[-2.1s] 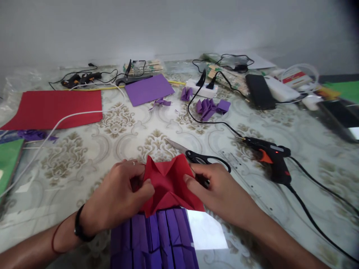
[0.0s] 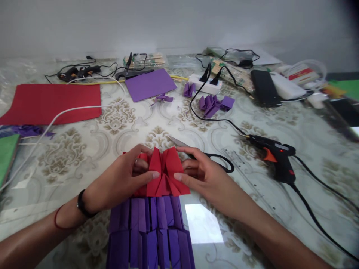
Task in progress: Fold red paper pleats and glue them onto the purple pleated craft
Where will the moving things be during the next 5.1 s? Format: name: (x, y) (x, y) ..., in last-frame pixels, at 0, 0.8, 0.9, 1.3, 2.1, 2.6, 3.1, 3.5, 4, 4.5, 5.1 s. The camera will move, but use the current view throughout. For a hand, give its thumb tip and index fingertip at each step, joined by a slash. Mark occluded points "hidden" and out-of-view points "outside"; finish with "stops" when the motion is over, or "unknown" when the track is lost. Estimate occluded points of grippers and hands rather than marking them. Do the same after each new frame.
left hand: (159, 172)/(156, 161) (152, 179)/(161, 162) (150, 177)/(160, 160) (156, 179)/(164, 176) (160, 186)/(169, 176) (164, 186)/(169, 178) (161, 184)/(165, 177) (158, 181)/(164, 180) (157, 180)/(166, 176) (156, 183)/(167, 173) (157, 183)/(163, 175)
right hand: (175, 173)/(173, 152) (171, 184)/(168, 173) (171, 183)/(169, 174) (168, 188)/(169, 177) (170, 202)/(190, 210) (175, 207)/(193, 216) (170, 195)/(164, 194) (181, 204)/(166, 193) (170, 205)/(163, 191) (173, 189)/(165, 179) (171, 173)/(165, 168)

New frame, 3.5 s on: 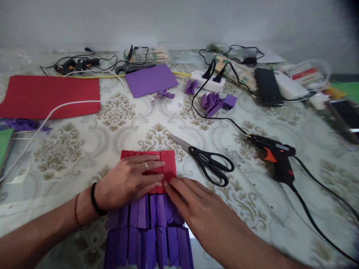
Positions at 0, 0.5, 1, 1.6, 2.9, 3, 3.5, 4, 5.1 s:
red folded paper pleats: (159, 169) (160, 170) (157, 172) (159, 173) (158, 171) (158, 170) (156, 172) (157, 170) (162, 157)
left hand: (158, 178)/(164, 178) (157, 178)/(165, 173) (156, 180)/(167, 171) (156, 181)/(162, 173) (157, 177)/(167, 164) (156, 173)/(166, 161) (156, 169)/(167, 159) (150, 170)/(160, 157) (139, 158)/(152, 157)
right hand: (180, 202)/(165, 191) (169, 202)/(163, 189) (172, 187)/(165, 177) (171, 170)/(165, 166) (164, 178)/(163, 163) (164, 174)/(162, 160) (164, 167)/(162, 157) (169, 169)/(161, 157) (188, 150)/(187, 138)

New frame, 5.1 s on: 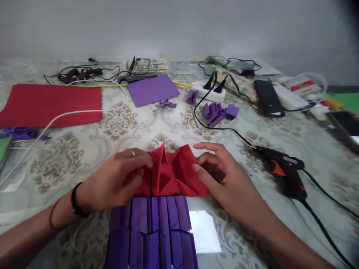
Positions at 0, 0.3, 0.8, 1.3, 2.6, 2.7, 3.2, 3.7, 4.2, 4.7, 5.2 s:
red folded paper pleats: (167, 173) (163, 174) (163, 173) (154, 174) (148, 180) stops
purple pleated paper craft: (151, 232) (151, 232) (151, 232) (151, 232) (151, 232) (143, 231) (143, 241) (142, 247) (145, 238) (156, 245) (151, 255)
left hand: (142, 172)/(156, 171) (144, 178)/(159, 181) (154, 187)/(162, 187) (135, 168)/(132, 148) (110, 191)/(88, 212) (122, 201)/(103, 218) (106, 210)/(88, 226) (101, 210)/(83, 229) (114, 207)/(95, 224) (151, 236)/(163, 234) (154, 212)/(151, 219)
right hand: (194, 164)/(192, 150) (186, 168)/(187, 167) (180, 176)/(177, 174) (176, 170)/(180, 166) (183, 197)/(198, 220) (173, 206)/(189, 227) (194, 217)/(206, 229) (193, 215)/(205, 228) (188, 218)/(200, 234) (178, 250)/(176, 238) outside/(173, 262)

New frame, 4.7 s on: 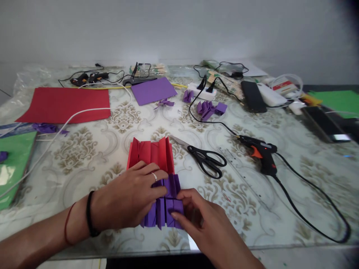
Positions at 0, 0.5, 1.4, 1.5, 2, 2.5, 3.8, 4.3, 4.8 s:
red folded paper pleats: (151, 154) (151, 154) (151, 154) (151, 154) (151, 154) (165, 155) (157, 152) stops
purple pleated paper craft: (160, 203) (157, 204) (160, 209) (161, 209) (154, 203) (154, 203) (159, 210) (157, 207) (154, 209)
left hand: (156, 199)/(165, 199) (158, 179)/(156, 183) (163, 198)/(167, 182) (164, 198)/(171, 178) (167, 174)/(178, 162) (172, 162)/(173, 147) (160, 201)/(166, 185) (159, 187)/(158, 190) (156, 199)/(160, 183)
right hand: (176, 211)/(175, 203) (185, 228)/(173, 215) (188, 234)/(174, 233) (188, 234)/(173, 232) (190, 169)/(181, 166) (171, 166)/(168, 144) (176, 195)/(176, 182) (191, 211)/(173, 208) (180, 233)/(174, 228)

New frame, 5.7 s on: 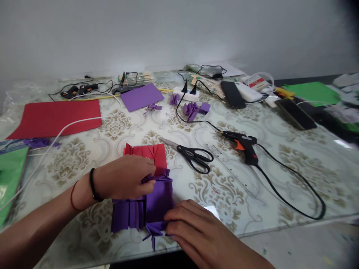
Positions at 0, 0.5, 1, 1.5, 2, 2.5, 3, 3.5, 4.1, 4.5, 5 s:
purple pleated paper craft: (146, 205) (149, 209) (155, 205) (153, 204) (151, 204) (151, 205) (148, 206) (149, 206) (147, 205) (152, 201) (155, 203)
left hand: (151, 179)/(147, 182) (151, 198)/(151, 193) (142, 212)/(152, 222) (133, 210)/(143, 221) (137, 217)/(150, 217) (140, 214)/(145, 220) (138, 221)/(139, 220) (143, 219)/(151, 214) (138, 213)/(143, 205) (146, 211)/(153, 206) (144, 185)/(141, 194)
right hand: (175, 231)/(164, 236) (172, 209)/(165, 203) (174, 208)/(173, 198) (179, 207)/(175, 201) (176, 208)/(173, 206) (172, 217)/(180, 222) (174, 218)/(184, 225) (173, 216)/(174, 216) (175, 208)/(179, 203) (168, 200)/(172, 203) (163, 185)/(171, 198)

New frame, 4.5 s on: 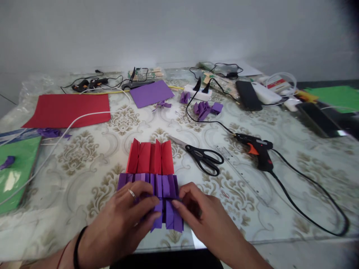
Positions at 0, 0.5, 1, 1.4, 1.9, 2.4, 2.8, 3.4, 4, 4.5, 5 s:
red folded paper pleats: (150, 158) (150, 158) (150, 158) (157, 158) (158, 159) (143, 158) (140, 159) (139, 158) (140, 160) (137, 160) (137, 160)
purple pleated paper craft: (157, 198) (160, 200) (159, 199) (150, 197) stops
left hand: (152, 207)/(160, 202) (151, 181)/(148, 190) (153, 181)/(157, 172) (157, 182)/(160, 170) (153, 173)/(164, 152) (146, 171)/(148, 150) (141, 175)/(148, 156) (140, 187)/(152, 167) (143, 180)/(150, 172) (113, 141)/(117, 141) (131, 160)/(126, 144)
right hand: (175, 198)/(179, 202) (170, 183)/(178, 197) (168, 185)/(177, 196) (170, 173)/(165, 167) (169, 173)/(160, 154) (157, 169)/(146, 150) (153, 173)/(144, 159) (154, 176)/(148, 164) (158, 174)/(146, 163) (163, 150)/(157, 143) (145, 150)/(148, 154)

